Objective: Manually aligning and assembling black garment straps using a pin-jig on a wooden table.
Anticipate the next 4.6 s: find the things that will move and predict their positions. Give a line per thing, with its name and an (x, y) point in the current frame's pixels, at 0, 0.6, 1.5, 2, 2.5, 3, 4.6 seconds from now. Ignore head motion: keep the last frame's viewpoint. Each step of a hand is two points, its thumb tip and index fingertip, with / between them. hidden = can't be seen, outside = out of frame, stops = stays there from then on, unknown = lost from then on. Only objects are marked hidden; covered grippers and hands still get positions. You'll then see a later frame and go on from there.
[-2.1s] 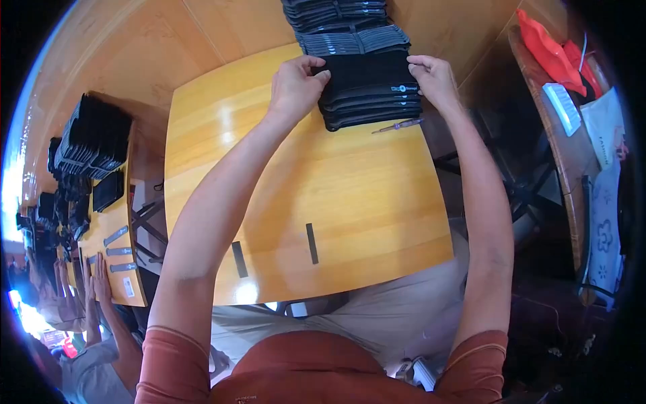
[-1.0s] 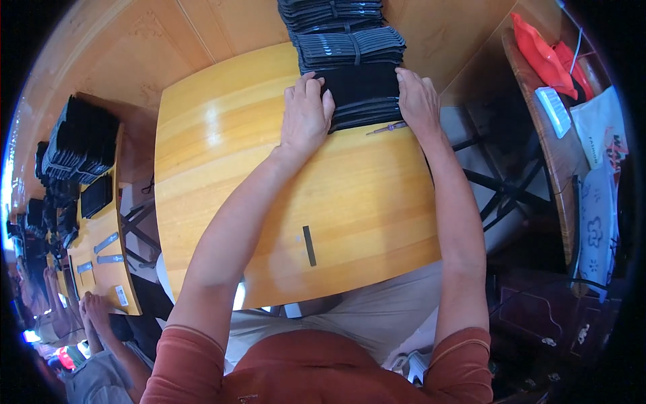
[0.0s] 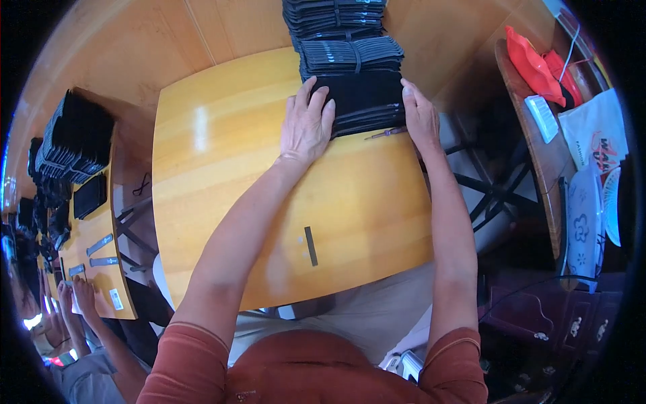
short black strap piece: hidden (417, 142) (438, 269) hidden hidden hidden hidden
left hand: (332, 106)/(326, 90) (347, 115)/(312, 79) (327, 103)/(286, 68) (306, 118)/(266, 85) (329, 263)/(321, 232) (296, 313)/(302, 308) (315, 319)/(319, 314)
right hand: (408, 89)/(404, 82) (417, 152)/(424, 139) (435, 269)/(442, 266) (360, 308)/(365, 301) (354, 305)/(360, 298) (347, 312)/(352, 305) (365, 297)/(370, 287)

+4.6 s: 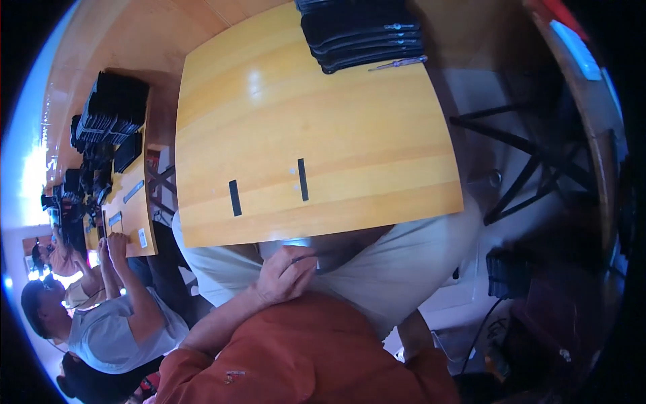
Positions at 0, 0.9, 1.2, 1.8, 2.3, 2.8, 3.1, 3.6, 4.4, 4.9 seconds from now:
small purple screwdriver: (400, 64) (400, 64) (400, 64) (400, 64) (400, 64) (400, 64) (403, 64) (392, 82) (377, 136) (256, 270)
bundle of black straps: hidden (310, 287) (302, 278) (293, 264) (263, 273) (246, 277) (244, 271) (257, 271) (223, 264) (206, 248)
left hand: (312, 266)/(312, 260) (323, 324)/(349, 297) (316, 311)/(327, 301) (286, 267)/(300, 253) (214, 230)/(236, 234) (208, 233)/(240, 238) (234, 260)/(256, 264) (264, 293)/(275, 294) (259, 300)/(256, 280) (239, 265)/(236, 246)
right hand: (396, 259)/(402, 249) (342, 346)/(350, 355) (333, 315)/(344, 299) (321, 294)/(327, 282) (290, 293)/(291, 281) (396, 89)/(388, 72) (409, 71)/(407, 64) (401, 106)/(397, 101) (388, 142)/(386, 139) (253, 264)/(253, 248)

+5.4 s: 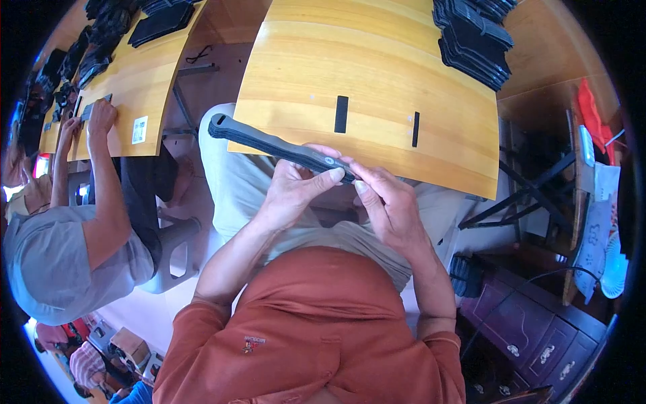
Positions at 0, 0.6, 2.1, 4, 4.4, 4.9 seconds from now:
small purple screwdriver: (372, 183) (358, 171) hidden hidden hidden hidden
bundle of black straps: (283, 149) (279, 151) (285, 154) (298, 149) (305, 172) (344, 176)
left hand: (339, 175)/(339, 154) (343, 178)/(337, 152) (346, 167)/(338, 147) (331, 214)/(330, 191) (330, 241)/(333, 217) (319, 235)/(327, 228)
right hand: (359, 188)/(353, 164) (364, 188)/(357, 166) (369, 178)/(363, 160) (347, 222)/(337, 200) (344, 226)/(345, 220) (355, 220)/(358, 217)

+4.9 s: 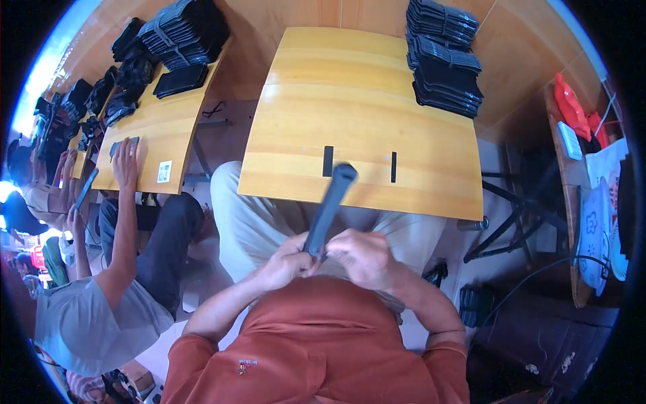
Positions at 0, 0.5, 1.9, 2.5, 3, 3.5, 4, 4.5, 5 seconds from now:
bundle of black straps: (328, 210) (293, 219) (274, 211) (274, 209) (257, 195) (261, 185) (276, 179) (277, 179) (271, 186)
black strap with white logo: hidden (380, 115) (290, 82) (279, 79) (278, 86) stops
left hand: (312, 262)/(318, 256) (267, 268)/(273, 264) (287, 253)/(293, 241) (289, 252)/(294, 238) (291, 234)/(290, 214) (302, 209)/(299, 188) (320, 212)/(316, 188) (323, 208)/(318, 185) (324, 208)/(317, 186)
right hand: (337, 244)/(339, 241) (426, 74)/(424, 77) (285, 115)/(287, 114) (275, 115)/(277, 110) (306, 149)/(306, 137) (325, 219)/(315, 200) (343, 220)/(335, 200) stops

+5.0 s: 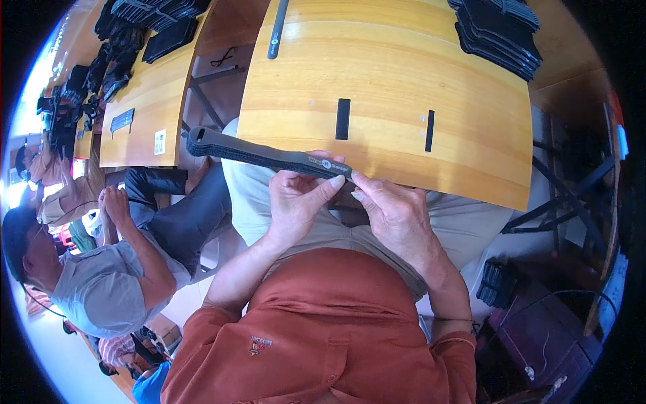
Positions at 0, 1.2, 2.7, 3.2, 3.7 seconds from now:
bundle of black straps: (268, 157) (274, 163) (293, 177) (322, 182) (267, 208)
left hand: (336, 182)/(329, 153) (337, 194)/(331, 171) (335, 245)/(338, 222) (315, 245)/(328, 234) (262, 258)/(267, 253)
right hand: (361, 196)/(356, 176) (362, 195)/(353, 178) (346, 234)/(340, 229) (319, 249)/(323, 245) outside

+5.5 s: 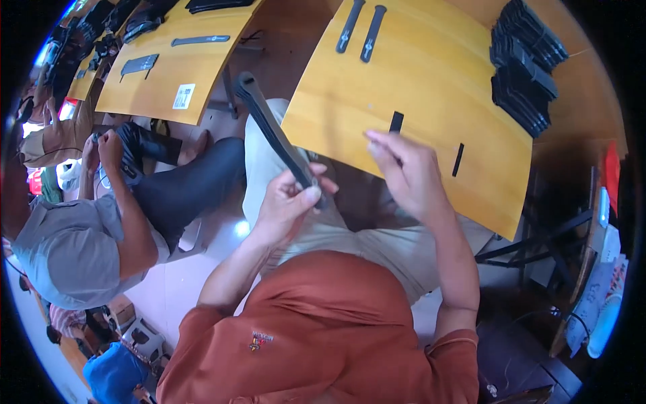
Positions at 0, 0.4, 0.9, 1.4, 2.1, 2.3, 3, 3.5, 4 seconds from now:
bundle of black straps: (280, 141) (290, 155) (296, 164) (291, 174) (298, 179) (304, 186) (309, 195) (324, 188) (371, 194)
left hand: (315, 191)/(320, 169) (336, 187)/(337, 161) (348, 198)/(347, 170) (351, 200)/(349, 175) (358, 200)/(355, 180) (362, 206)/(356, 184) (363, 220)/(359, 208) (372, 234)/(366, 213) (348, 251)/(356, 232)
right hand: (374, 148)/(371, 135) (365, 210)/(362, 192) (370, 213)/(370, 199) (371, 212)/(372, 196) (374, 212)/(377, 198) (374, 214)/(378, 199) (377, 231)/(373, 212) (380, 238)/(375, 221) (393, 253)/(378, 240)

